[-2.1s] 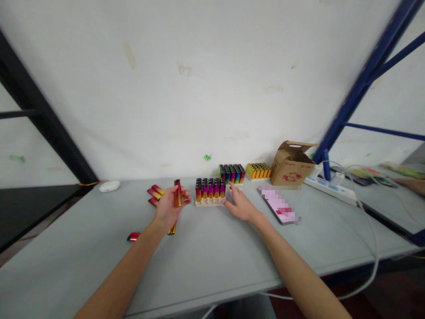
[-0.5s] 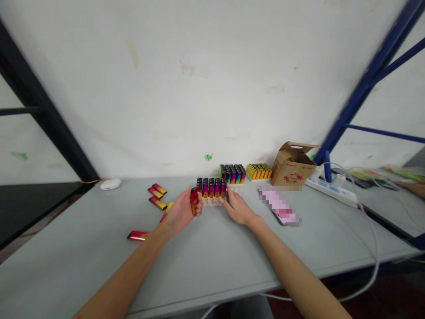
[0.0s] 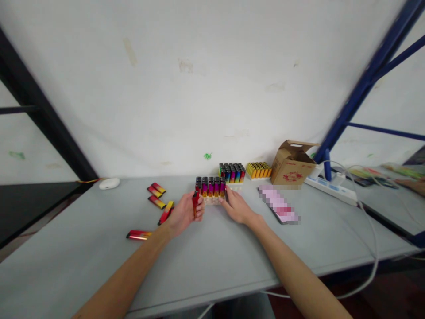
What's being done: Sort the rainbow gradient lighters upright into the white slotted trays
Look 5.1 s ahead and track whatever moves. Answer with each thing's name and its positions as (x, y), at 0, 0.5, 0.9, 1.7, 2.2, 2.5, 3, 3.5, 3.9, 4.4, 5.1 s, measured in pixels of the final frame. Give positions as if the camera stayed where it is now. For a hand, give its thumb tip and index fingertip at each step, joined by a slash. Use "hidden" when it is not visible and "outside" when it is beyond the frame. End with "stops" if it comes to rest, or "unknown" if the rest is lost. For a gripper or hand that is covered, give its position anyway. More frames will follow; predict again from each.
red-yellow gradient lighter: (196, 203) (198, 207) (199, 206) (199, 201) (209, 205) (214, 197) (209, 188) (205, 191) stops
red-yellow gradient lighter: (166, 213) (166, 213) (166, 213) (166, 213) (166, 213) (166, 213) (166, 213) (166, 213) (166, 213) (166, 213) (179, 206)
left hand: (197, 191)/(198, 203) (201, 197)/(201, 204) (202, 196)/(201, 204) (203, 197)/(206, 196) (215, 208)/(217, 209) (208, 200)/(210, 199) (188, 198)/(188, 196) (193, 202)/(194, 202) (191, 204)/(199, 202) (194, 206)/(202, 207) (193, 201)/(196, 199)
right hand: (219, 199)/(223, 185) (220, 199)/(223, 186) (220, 199)/(223, 185) (228, 188)/(226, 180) (212, 201)/(210, 197) (213, 198)/(212, 194) (205, 186)/(203, 183) (207, 188)/(206, 185) (209, 188)/(207, 185) (207, 191)/(206, 185) (221, 198)/(225, 178)

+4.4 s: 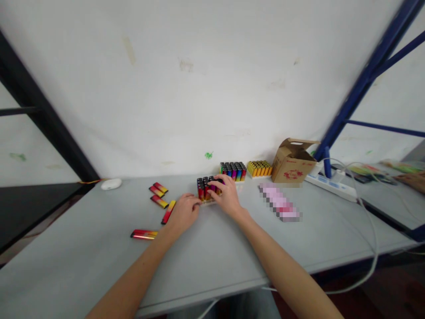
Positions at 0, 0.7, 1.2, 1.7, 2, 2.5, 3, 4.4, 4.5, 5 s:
red-yellow gradient lighter: (169, 212) (182, 205) (190, 201) (189, 195) (198, 199) (206, 200) (219, 198) (234, 194) (233, 194) (231, 195)
left hand: (196, 205)/(203, 206) (195, 200)/(197, 198) (188, 203)/(193, 190) (191, 197)/(190, 195) (203, 198)/(202, 189) (210, 200)/(209, 197) (205, 195)/(207, 191) (208, 200)/(208, 212) stops
right hand: (209, 190)/(207, 185) (222, 197)/(226, 177) (222, 197)/(225, 178) (224, 193)/(228, 175) (224, 194)/(221, 184) (215, 206)/(210, 203) (212, 200)/(211, 201) (233, 183)/(235, 194) (233, 184)/(235, 194) (230, 187)/(231, 197)

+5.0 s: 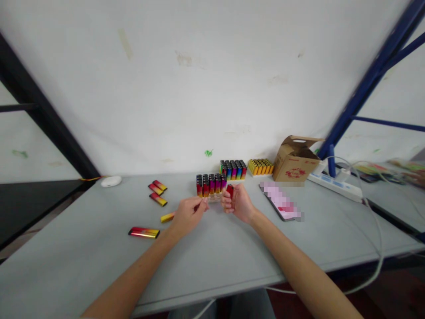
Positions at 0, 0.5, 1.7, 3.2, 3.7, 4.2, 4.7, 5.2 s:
red-yellow gradient lighter: (230, 194) (227, 194) (213, 188) stops
red-yellow gradient lighter: (160, 185) (160, 185) (160, 185) (183, 198) (185, 194) (186, 176) (218, 191) (235, 183)
left hand: (207, 199)/(207, 212) (200, 194)/(201, 205) (199, 199)/(198, 190) (189, 196)/(188, 195) (184, 197)/(184, 197) (186, 181)/(190, 186) (209, 195)/(218, 210) (187, 190)/(193, 196)
right hand: (230, 185)/(230, 195) (231, 184)/(224, 189) (219, 193)/(216, 185) (229, 187)/(235, 172) (229, 189)/(232, 176) (228, 188)/(223, 180) (224, 184)/(216, 186) (237, 173)/(230, 178)

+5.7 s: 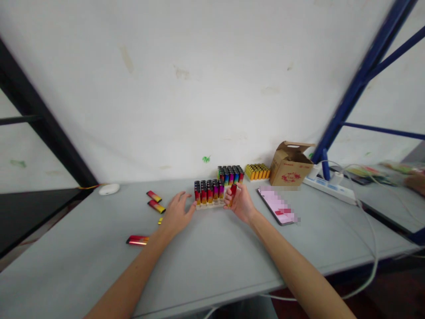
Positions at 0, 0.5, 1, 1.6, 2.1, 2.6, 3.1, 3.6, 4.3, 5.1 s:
red-yellow gradient lighter: (232, 193) (230, 196) (228, 194) (229, 196) (228, 198) (227, 199) (226, 199) (226, 200) (224, 202) (223, 195)
right hand: (234, 181)/(231, 193) (231, 185)/(228, 195) (231, 180)/(227, 195) (229, 184)/(226, 197) (228, 186)/(227, 198) (227, 188)/(225, 199) (226, 192)/(226, 199) (226, 194)/(225, 198) (225, 192)/(222, 199) (221, 191)/(216, 191)

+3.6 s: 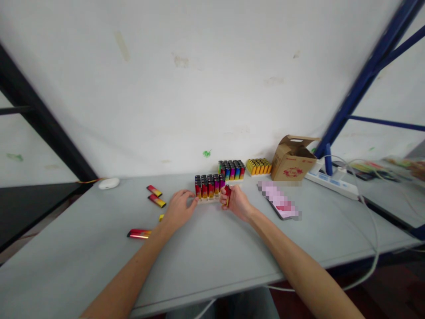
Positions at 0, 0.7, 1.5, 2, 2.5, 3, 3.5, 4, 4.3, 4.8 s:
red-yellow gradient lighter: (227, 195) (225, 196) (225, 189) (218, 187) stops
red-yellow gradient lighter: (154, 191) (154, 191) (154, 191) (154, 191) (154, 191) (185, 190) (188, 196) (184, 177) (214, 195) (237, 177)
left hand: (196, 198)/(196, 197) (196, 198)/(196, 198) (194, 196)/(194, 192) (194, 195)/(190, 182) (180, 195)/(181, 189) (187, 196)/(189, 192) (187, 201)/(189, 193) (188, 186)/(187, 181) (212, 199)/(217, 203) (182, 184)/(189, 188)
right hand: (228, 189)/(226, 193) (226, 187)/(224, 194) (222, 185)/(217, 185) (219, 190)/(218, 186) (222, 191)/(218, 182) (223, 191)/(226, 174) (226, 189)/(226, 177) (224, 190)/(220, 184) (218, 191)/(206, 192) (233, 177)/(232, 178)

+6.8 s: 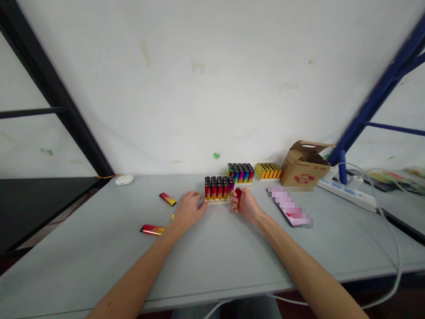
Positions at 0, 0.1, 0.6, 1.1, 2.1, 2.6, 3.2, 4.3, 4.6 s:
red-yellow gradient lighter: (237, 199) (237, 200) (235, 201) (245, 187) (233, 190) (232, 190) (232, 190) (232, 190) hidden
red-yellow gradient lighter: (167, 198) (167, 198) (167, 198) (167, 198) (167, 198) (168, 193) (169, 187) (225, 198) (237, 192)
left hand: (205, 201)/(204, 200) (205, 201)/(204, 200) (205, 201)/(204, 200) (205, 201)/(203, 197) (183, 195)/(179, 189) (174, 195)/(168, 190) (167, 191)/(171, 183) (209, 192)/(206, 182) (196, 191)/(198, 186)
right hand: (237, 190)/(236, 196) (236, 191)/(236, 196) (235, 189)/(233, 196) (244, 179)/(241, 183) (234, 191)/(234, 185) (235, 191)/(235, 183) (237, 190)/(236, 181) (220, 199)/(217, 205) (233, 194)/(226, 189)

